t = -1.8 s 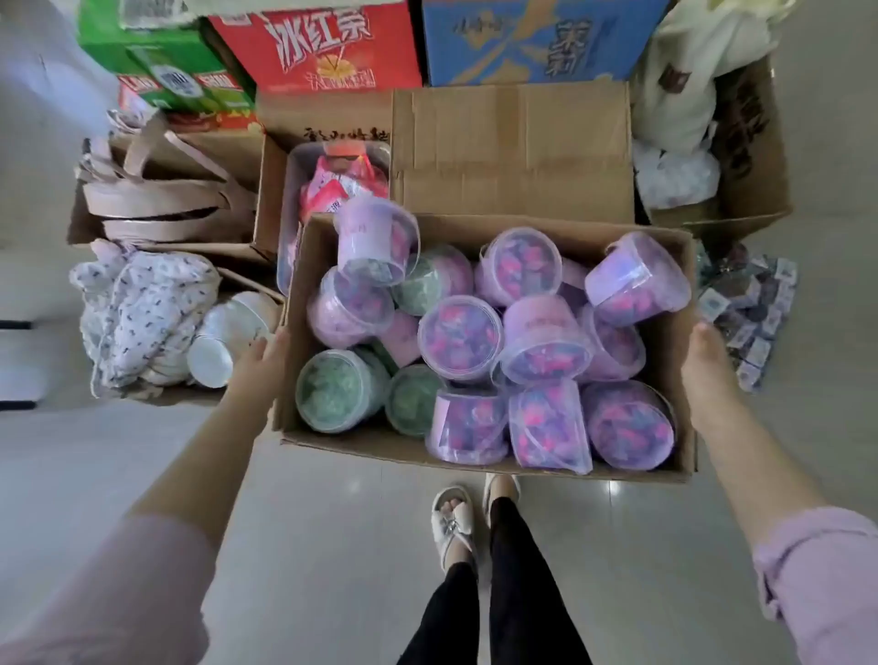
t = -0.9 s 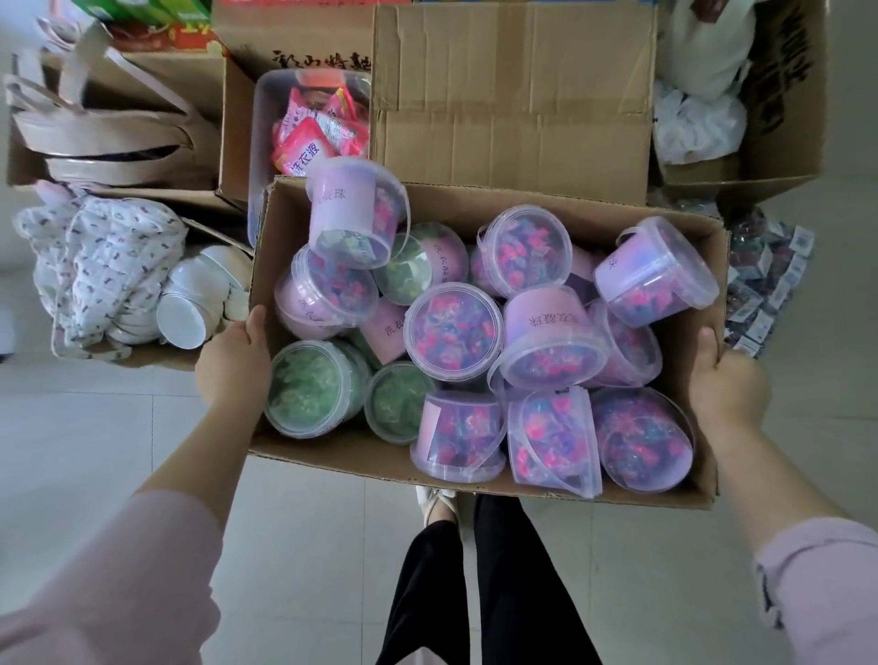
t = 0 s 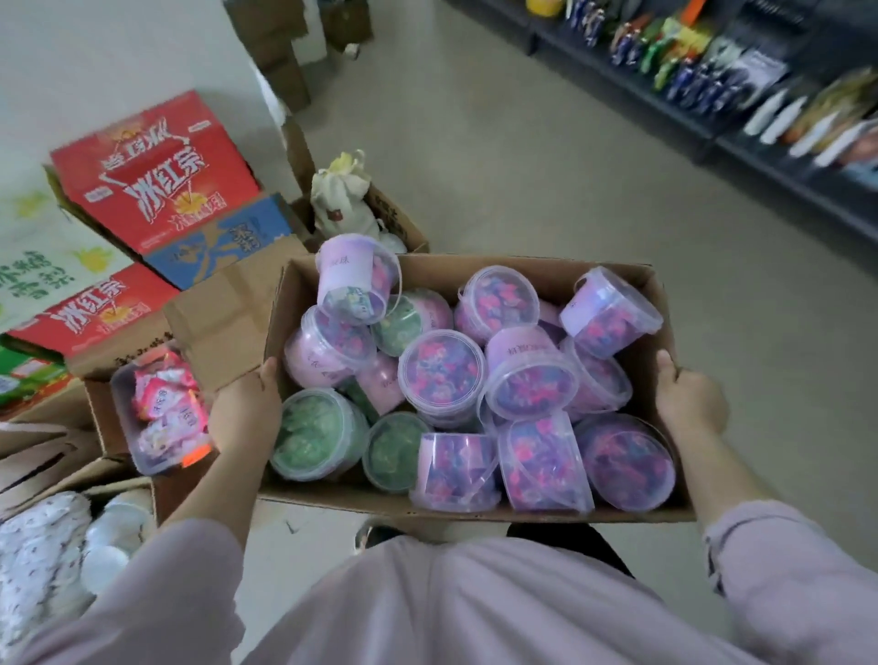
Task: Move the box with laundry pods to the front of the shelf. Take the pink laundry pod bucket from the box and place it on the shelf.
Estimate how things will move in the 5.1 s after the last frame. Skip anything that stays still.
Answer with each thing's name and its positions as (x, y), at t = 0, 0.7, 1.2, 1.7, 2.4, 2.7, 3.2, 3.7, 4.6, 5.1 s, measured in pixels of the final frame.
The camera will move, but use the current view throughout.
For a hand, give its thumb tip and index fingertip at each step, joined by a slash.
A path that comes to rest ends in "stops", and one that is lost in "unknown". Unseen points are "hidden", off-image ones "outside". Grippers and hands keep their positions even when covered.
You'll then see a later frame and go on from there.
open cardboard box of laundry pods: (472, 388) outside outside outside outside outside outside outside stops
pink laundry pod bucket: (357, 280) outside outside outside outside outside outside outside outside hidden
pink laundry pod bucket: (609, 313) outside outside outside outside outside outside outside hidden hidden
pink laundry pod bucket: (328, 348) (853, 321) outside outside outside outside outside outside outside hidden
pink laundry pod bucket: (528, 373) outside outside outside outside outside outside outside hidden hidden
pink laundry pod bucket: (442, 373) outside outside outside outside outside outside outside outside hidden
pink laundry pod bucket: (543, 463) outside outside outside outside outside outside outside outside hidden
pink laundry pod bucket: (497, 303) outside outside outside outside outside outside outside hidden hidden
pink laundry pod bucket: (597, 380) outside outside outside outside outside outside outside outside hidden
left hand: (266, 360)/(260, 388) (819, 283)/(762, 298) outside outside outside outside outside outside outside unknown
right hand: (668, 352)/(673, 387) outside outside outside outside outside outside outside unknown

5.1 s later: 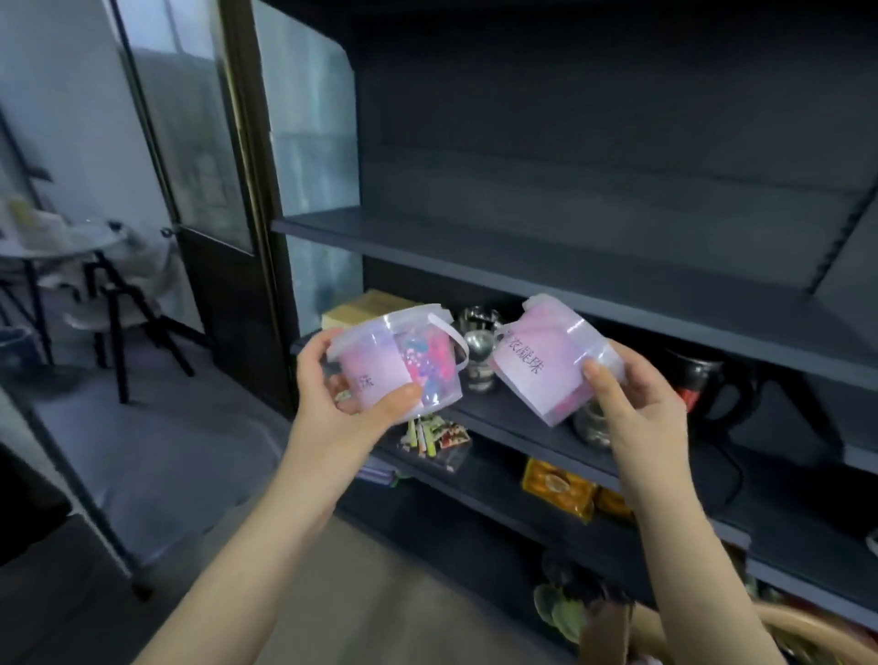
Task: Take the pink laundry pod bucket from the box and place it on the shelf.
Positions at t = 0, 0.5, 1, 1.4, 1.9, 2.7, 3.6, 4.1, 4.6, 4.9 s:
pink laundry pod bucket: (398, 365) (375, 243) (385, 216) (406, 224) (413, 220) (418, 220) (417, 220) (384, 203) stops
pink laundry pod bucket: (554, 359) (498, 240) (464, 230) (461, 238) (462, 229) (464, 229) (454, 225) (421, 208) stops
left hand: (415, 395)/(350, 326) (381, 207)/(340, 167) (365, 181)/(341, 153) (371, 200)/(354, 171) (366, 177)/(363, 171) (368, 175)/(366, 169) (369, 176)/(371, 164) (434, 204)/(441, 190) (554, 417)/(577, 406) (613, 521)/(638, 517)
right hand: (587, 363)/(588, 340) (486, 194)/(485, 181) (418, 176)/(423, 170) (401, 191)/(409, 183) (402, 183)/(413, 180) (400, 186)/(410, 177) (399, 174)/(411, 167) (470, 220)/(486, 207) (609, 513)/(652, 513) (675, 654)/outside

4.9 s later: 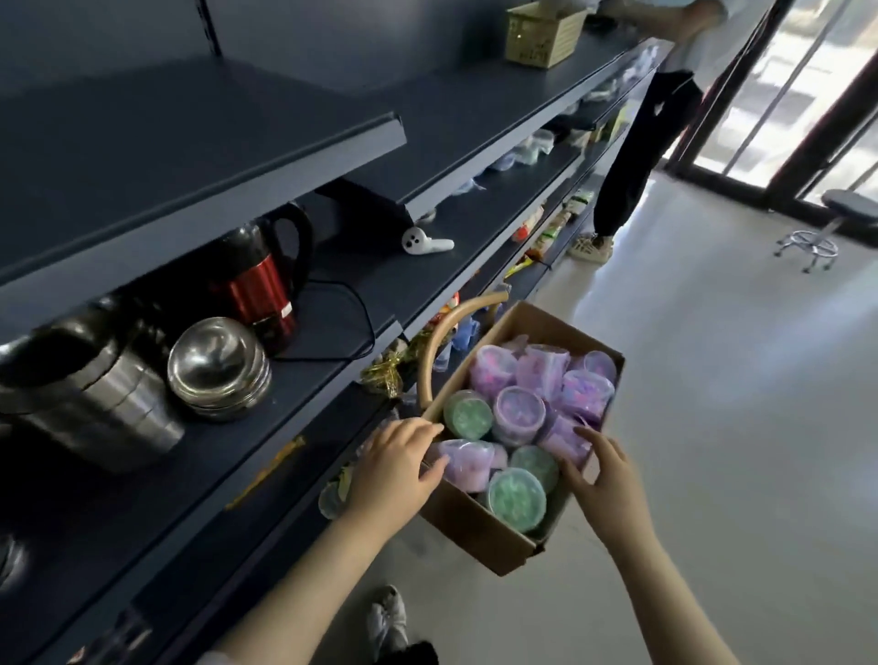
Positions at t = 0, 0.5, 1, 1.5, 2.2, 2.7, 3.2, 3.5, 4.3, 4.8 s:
pink laundry pod bucket: (466, 463) (466, 463) (470, 454) (476, 462) (313, 533) hidden outside outside outside outside
pink laundry pod bucket: (542, 370) (542, 370) (538, 367) (540, 373) (398, 404) outside outside outside outside outside
left hand: (444, 458)/(440, 426) (460, 433)/(443, 416) (475, 430)/(443, 437) (473, 449)/(457, 448) (262, 585)/(241, 567) unknown
right hand: (559, 466)/(570, 435) (558, 412)/(571, 397) (535, 358)/(552, 350) (547, 367)/(561, 359) (426, 405)/(411, 374) unknown

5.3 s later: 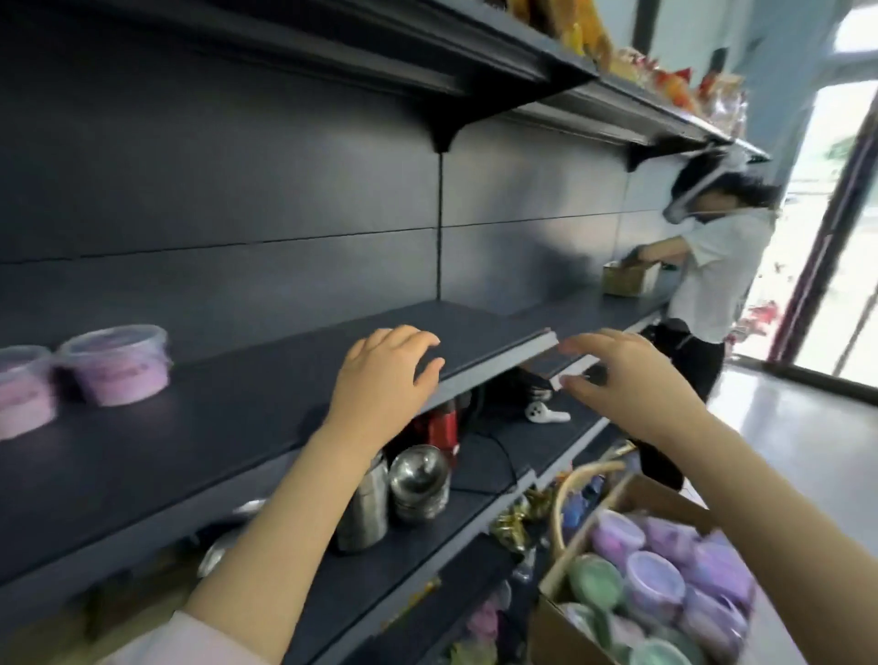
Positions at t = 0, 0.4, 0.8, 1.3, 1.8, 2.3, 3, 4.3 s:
pink laundry pod bucket: (653, 584) (653, 584) (653, 584) (653, 584) (682, 595) (685, 583) (554, 518) (294, 356)
pink laundry pod bucket: (720, 572) (720, 572) (720, 572) (720, 572) (753, 582) (739, 560) (619, 465) (341, 337)
left hand: (437, 359)/(435, 339) (677, 542)/(665, 519) (700, 585)/(685, 566) (683, 569)/(661, 557) (680, 584)/(643, 572) (679, 571)/(660, 574) (553, 527)/(538, 531) (315, 354)/(283, 341)
right hand: (561, 378)/(559, 349) (842, 612)/(822, 566) (836, 640)/(831, 608) (794, 585)/(798, 567) (757, 581)/(745, 565) (752, 568)/(738, 550) (653, 466)/(638, 438) (362, 333)/(346, 324)

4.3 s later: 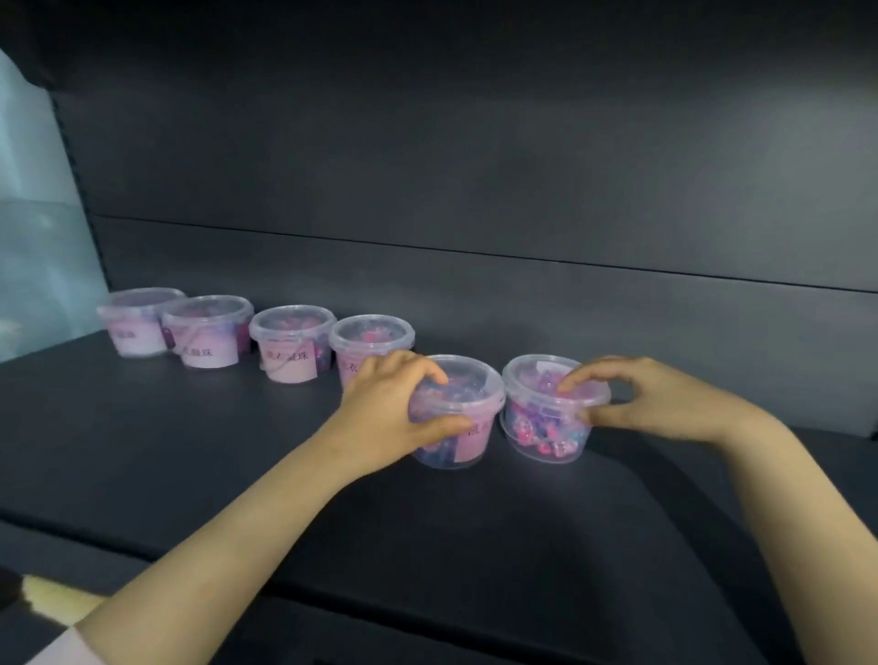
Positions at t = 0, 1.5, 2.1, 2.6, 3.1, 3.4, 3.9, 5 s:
pink laundry pod bucket: (454, 410) (446, 357) (419, 388) (216, 390) (90, 351) (77, 350) (47, 348) hidden
pink laundry pod bucket: (551, 407) (536, 375) (523, 409) (339, 415) (187, 373) (192, 363) (157, 359) hidden
left hand: (468, 426)/(450, 384) (451, 361)/(448, 348) (423, 391)/(418, 373) (182, 405)/(179, 391) (68, 360)/(80, 341) (55, 358)/(58, 342) (62, 349)/(88, 304) outside
right hand: (578, 421)/(558, 396) (542, 372)/(533, 359) (514, 409)/(514, 390) (298, 423)/(314, 395) (142, 372)/(156, 351) (147, 358)/(162, 341) (130, 349)/(152, 326) unknown

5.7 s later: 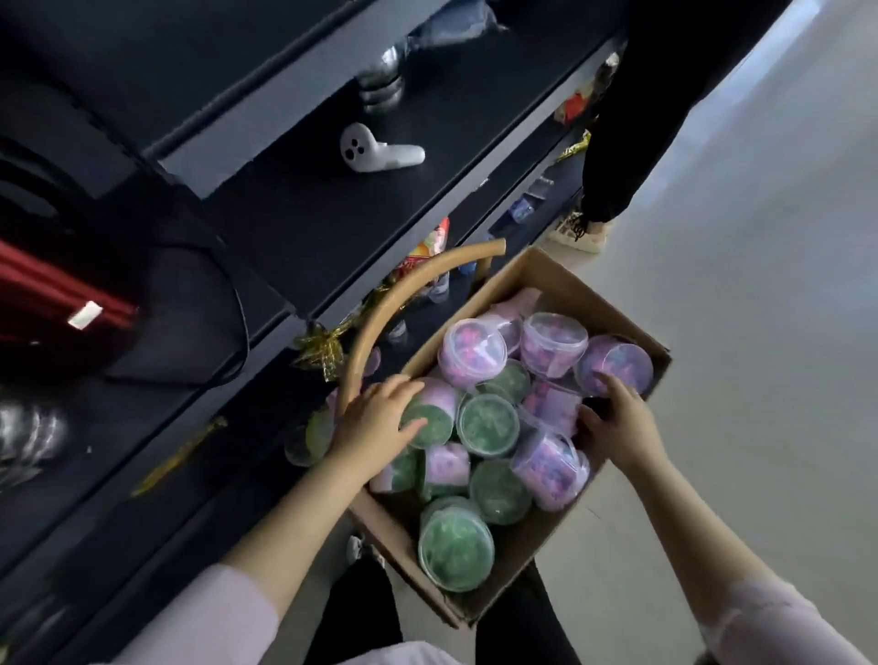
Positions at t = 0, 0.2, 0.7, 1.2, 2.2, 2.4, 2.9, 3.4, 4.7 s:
pink laundry pod bucket: (472, 352) (472, 352) (472, 354) (441, 444) hidden hidden hidden hidden hidden
pink laundry pod bucket: (553, 344) (553, 344) (551, 344) (544, 393) hidden hidden hidden hidden hidden
left hand: (423, 413)/(420, 376) (446, 384)/(448, 345) (470, 370)/(464, 356) (420, 456)/(410, 441) unknown
right hand: (581, 409)/(595, 373) (578, 369)/(578, 329) (569, 349)/(567, 337) (576, 390)/(571, 373) unknown

